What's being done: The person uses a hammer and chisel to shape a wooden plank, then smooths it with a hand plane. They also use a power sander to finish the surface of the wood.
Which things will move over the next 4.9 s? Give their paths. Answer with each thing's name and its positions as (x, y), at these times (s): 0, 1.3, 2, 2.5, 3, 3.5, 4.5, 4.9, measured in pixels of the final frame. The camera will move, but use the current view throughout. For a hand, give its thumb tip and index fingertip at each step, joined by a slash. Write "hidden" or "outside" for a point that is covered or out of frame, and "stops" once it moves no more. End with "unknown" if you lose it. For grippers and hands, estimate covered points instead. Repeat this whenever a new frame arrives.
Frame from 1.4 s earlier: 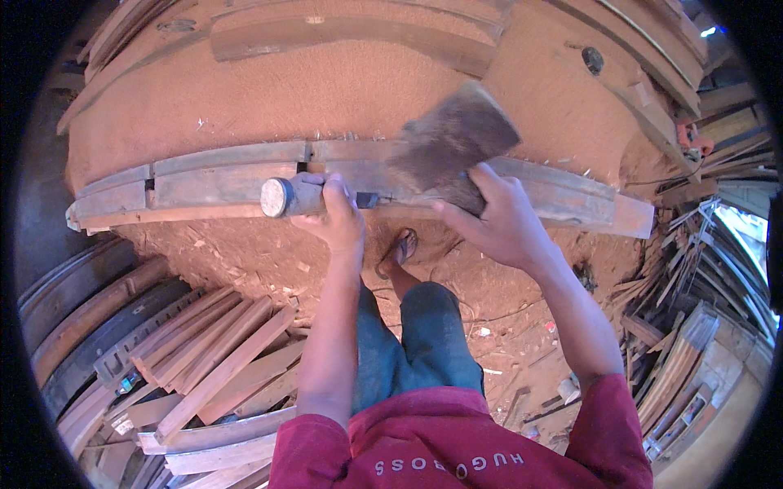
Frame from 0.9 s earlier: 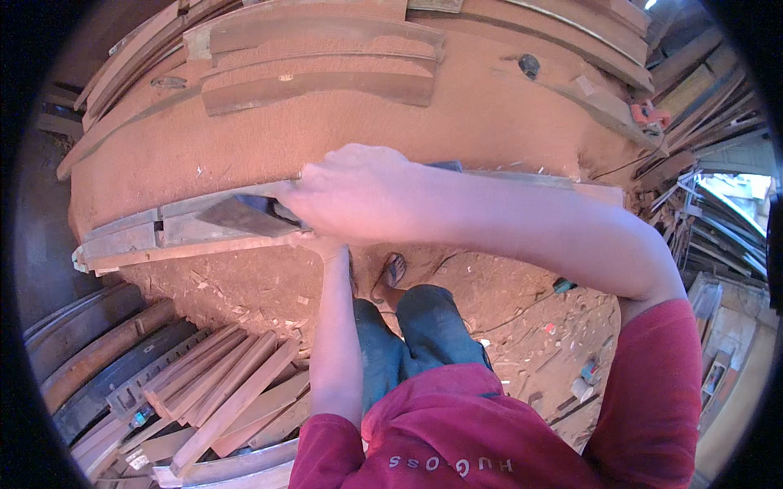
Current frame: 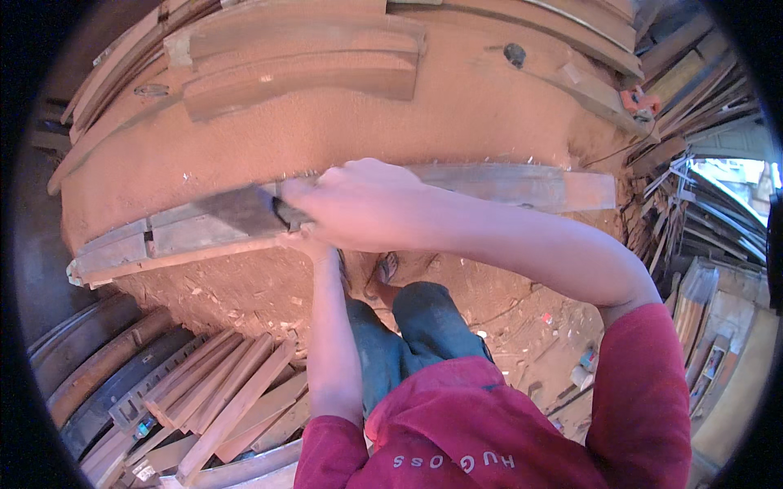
wooden-handled chisel: hidden (387, 258) (404, 241) (398, 237) (393, 240) (396, 231) (358, 222) (320, 223)
hatchet-style hammer: (254, 210) (455, 228) (488, 238) (483, 240) (486, 247) (511, 275) (503, 285) (478, 290)
left hand: (299, 213)/(286, 216) (398, 276)/(383, 255) (428, 250)/(418, 233) (422, 238)/(410, 228) (415, 247)/(407, 227) (414, 235)/(407, 217) (374, 228)/(356, 215) (334, 224)/(319, 220)
right hand: (309, 232)/(312, 194) (437, 240)/(447, 242) (469, 257)/(476, 247) (458, 263)/(468, 259) (464, 266)/(473, 266) (463, 305)/(472, 284) (476, 297)/(483, 296) (453, 303)/(459, 300)

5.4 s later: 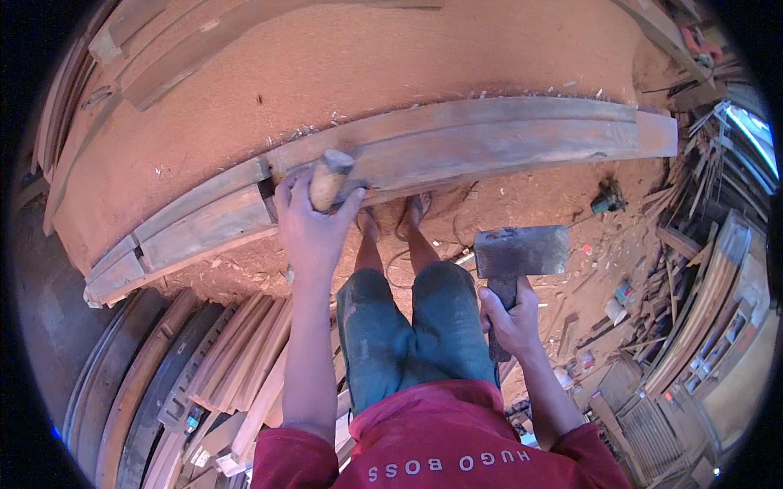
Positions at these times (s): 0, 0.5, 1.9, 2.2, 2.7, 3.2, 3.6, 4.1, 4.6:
wooden-handled chisel: (327, 183) (214, 214) (227, 222) (224, 220) (335, 273) (627, 247) (660, 191) (665, 183) (664, 183)
hatchet-style hammer: (514, 269) (467, 249) (368, 187) (392, 297) (513, 283) (623, 274) (643, 244) (646, 241) (680, 221)
left hand: (343, 189)/(306, 172) (246, 218)/(205, 197) (251, 227)/(212, 198) (248, 226)/(210, 197) (349, 281)/(332, 271) (635, 255)/(634, 240) (669, 196)/(667, 185) (673, 184)/(670, 174) (675, 180)/(669, 175)
right hand: (482, 291)/(491, 286) (456, 260)/(466, 236) (384, 195)/(372, 164) (404, 308)/(377, 284) (504, 294)/(509, 295) (617, 273)/(614, 277) (636, 258)/(636, 260) (642, 249)/(642, 248) (670, 233)/(669, 228)

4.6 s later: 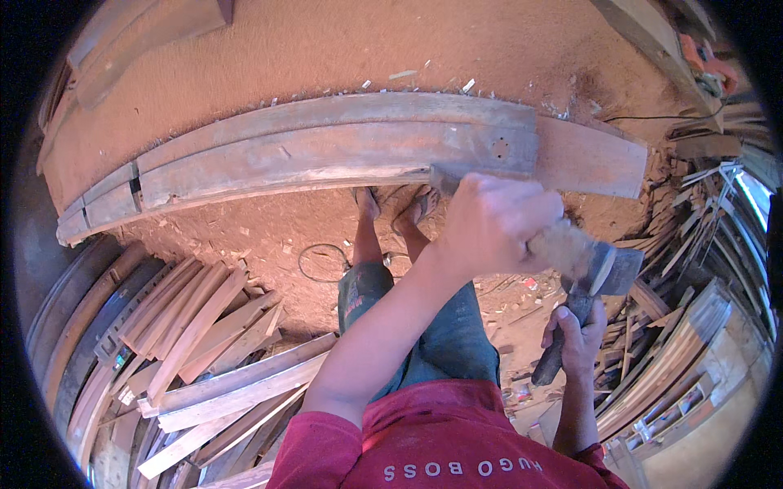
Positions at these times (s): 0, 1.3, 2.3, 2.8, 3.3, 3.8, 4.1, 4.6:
wooden-handled chisel: (529, 230) (525, 215) (328, 199) (354, 185) (303, 180) (256, 202) (316, 184) (332, 187)
hatchet-style hammer: (590, 293) (621, 305) (602, 208) (529, 144) (213, 446) (157, 443) (235, 388) (418, 176)
left hand: (560, 230)/(541, 217) (537, 226)/(536, 207) (337, 156)/(323, 166) (360, 155)/(333, 156) (354, 158)/(329, 162) (346, 169)/(325, 172) (338, 156)/(320, 160) (329, 158)/(316, 162)
right hand: (561, 307)/(568, 298) (607, 331)/(616, 317) (567, 250)/(579, 230) (538, 270)/(558, 196) (380, 452)/(302, 407) (315, 460)/(259, 404) (378, 388)/(336, 328) (484, 254)/(505, 168)

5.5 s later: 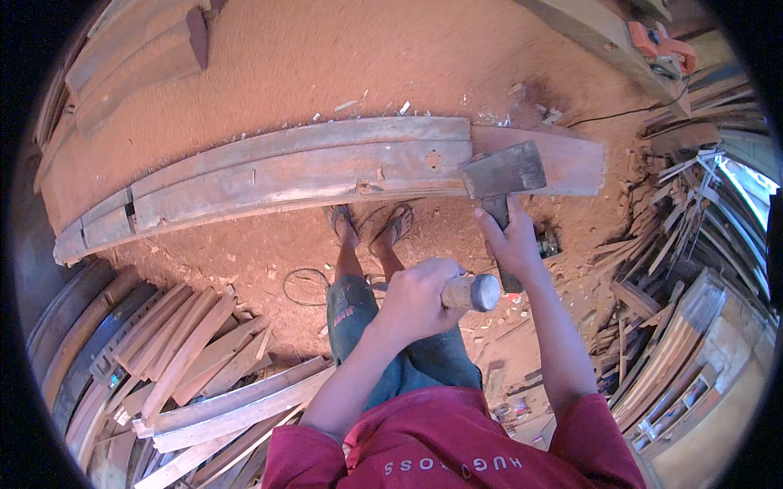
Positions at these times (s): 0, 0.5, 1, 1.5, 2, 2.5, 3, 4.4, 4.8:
wooden-handled chisel: (453, 291) (465, 238) (449, 230) (441, 226) (446, 204) (449, 214) (335, 191) (304, 46) outside
hatchet-style hammer: (499, 191) (545, 223) (549, 231) (652, 394) (563, 284) (582, 288) (545, 275) (507, 125) (429, 17)
left hand: (457, 294)/(449, 271) (495, 246)/(478, 226) (473, 245)/(462, 218) (461, 232)/(452, 212) (460, 221)/(458, 191) (469, 212)/(464, 197) (349, 195)/(324, 188) (318, 71)/(347, 49) (275, 5)/outside
right hand: (480, 213)/(489, 207) (520, 246)/(524, 239) (521, 254)/(523, 249) (572, 347)/(579, 326) (525, 313)/(539, 292) (538, 301)/(548, 295) (510, 293)/(517, 291) (479, 159)/(506, 141) (404, 56)/(428, 36)

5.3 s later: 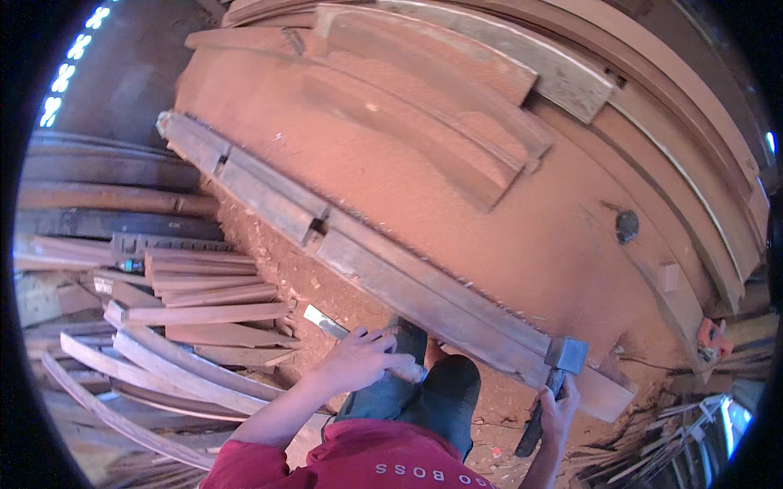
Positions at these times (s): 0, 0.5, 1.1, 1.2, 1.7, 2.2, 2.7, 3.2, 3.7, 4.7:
wooden-handled chisel: (365, 347) (255, 296) (234, 54) (246, 41) stops
hatchet-style hammer: (557, 379) (415, 279) (266, 52) (272, 39) stops
long metal pincers: (294, 40) (294, 40) (294, 40) (294, 40) (293, 38) (263, 102) (164, 172) (146, 131) (152, 128) (154, 128)
left hand: (384, 366)/(411, 361) (263, 311)/(281, 304) (237, 61)/(247, 56) (246, 48)/(256, 43) (219, 112)/(219, 101) (208, 208)/(207, 196) (179, 181)/(178, 166) (156, 137)/(150, 137) (155, 138)/(150, 137) (154, 130)/(152, 131)
right hand: (543, 389)/(549, 385) (397, 310)/(420, 287) (255, 63)/(271, 52) (264, 46)/(277, 37) (300, 51)/(305, 42) (263, 116)/(269, 115) (158, 189)/(170, 178) (131, 148)/(133, 137) (138, 138)/(140, 126) (131, 131)/(136, 128)

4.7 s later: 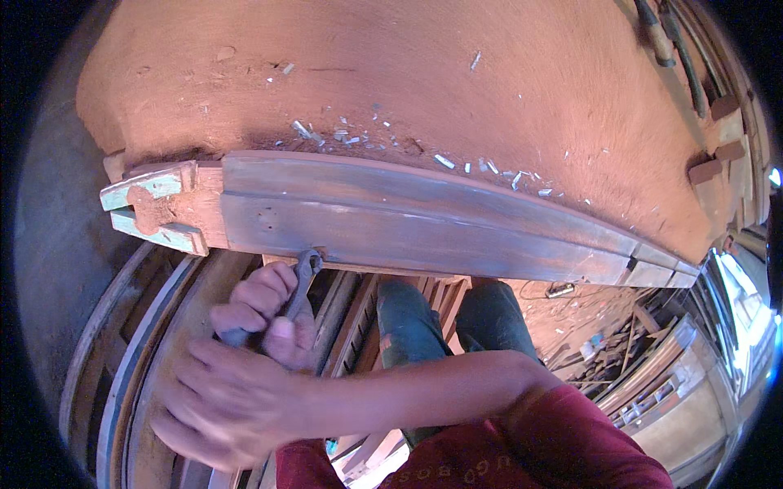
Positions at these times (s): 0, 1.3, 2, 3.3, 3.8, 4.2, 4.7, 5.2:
long metal pincers: (284, 312) (593, 342) (620, 329) (586, 328) (586, 332) (584, 326) stops
left hand: (285, 318)/(257, 319) (583, 340)/(580, 335) (615, 315)/(629, 308) (604, 312)/(618, 313) (606, 302)/(612, 314) stops
right hand: (188, 427)/(182, 395) (589, 432)/(628, 387) (625, 380)/(656, 342) (628, 388)/(651, 358) (640, 375)/(646, 357) (657, 375)/(639, 365) (641, 391)/(632, 371) (628, 396)/(635, 373)

